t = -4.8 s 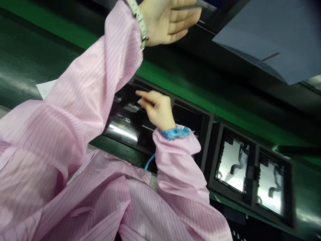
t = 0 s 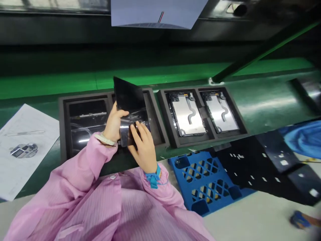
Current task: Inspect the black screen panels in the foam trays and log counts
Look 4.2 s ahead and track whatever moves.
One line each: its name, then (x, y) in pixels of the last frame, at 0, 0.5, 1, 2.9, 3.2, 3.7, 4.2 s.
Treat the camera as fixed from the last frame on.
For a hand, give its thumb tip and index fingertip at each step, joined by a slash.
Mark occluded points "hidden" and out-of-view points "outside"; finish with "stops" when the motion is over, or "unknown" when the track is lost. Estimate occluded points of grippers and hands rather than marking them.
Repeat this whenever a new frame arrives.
black screen panel: (131, 109) (89, 106) (101, 110) (91, 108) (93, 110) (91, 108) (97, 124)
left hand: (129, 113)/(126, 99) (83, 106)/(80, 95) (89, 111)/(92, 109) (83, 124)/(82, 126) (84, 126)/(84, 127) (82, 129)/(82, 131) (91, 142)/(87, 132)
right hand: (132, 143)/(129, 127) (98, 149)/(93, 143) (111, 96)/(112, 103) (114, 143)/(112, 131) (137, 118)/(125, 118) (131, 126)/(126, 124) (125, 134)/(119, 125)

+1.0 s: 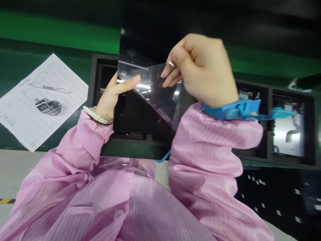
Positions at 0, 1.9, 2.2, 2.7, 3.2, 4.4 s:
black screen panel: (148, 74) (146, 59) (162, 57) (169, 47) (169, 81) (192, 90)
left hand: (131, 71)/(136, 69) (123, 85)/(121, 88) (124, 88)/(123, 90) (122, 92)/(120, 94) (126, 113)/(121, 100) unknown
right hand: (170, 53)/(169, 65) (177, 121)/(176, 104) (215, 95)/(184, 92) (199, 104)/(189, 100) (193, 112)/(193, 96) (201, 110)/(214, 96)

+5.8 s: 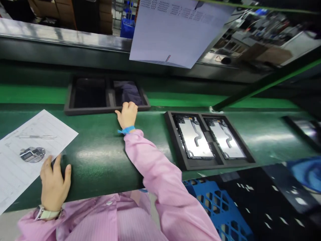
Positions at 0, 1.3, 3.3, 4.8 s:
black screen panel: (89, 92) (36, 98) stops
black screen panel: (127, 92) (66, 88) stops
black screen panel: (194, 137) (114, 160) (119, 174) (122, 136)
black screen panel: (226, 138) (153, 161) (155, 140) (155, 140)
black foam tray: (108, 95) (50, 86) stops
black foam tray: (210, 140) (139, 159) (140, 152) (140, 152)
left hand: (70, 166)/(60, 152) (40, 164)/(28, 154) (94, 132)/(108, 137) (115, 163)/(108, 167)
right hand: (118, 111)/(122, 108) (93, 197)/(91, 174) (144, 142)/(146, 147) (132, 160)/(130, 156)

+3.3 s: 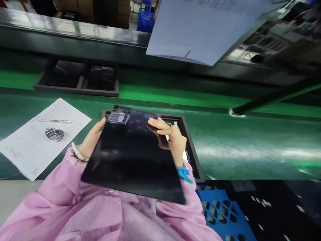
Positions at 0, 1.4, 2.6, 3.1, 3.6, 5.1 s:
black screen panel: (133, 154) (138, 124) (137, 122) (137, 122) (131, 119) (127, 118)
left hand: (109, 119)/(121, 126) (126, 149)/(120, 152) unknown
right hand: (156, 133)/(157, 138) (143, 147)/(142, 144) (142, 138)/(184, 109) (145, 136)/(179, 105) (156, 148)/(149, 136) (151, 145)/(150, 143)

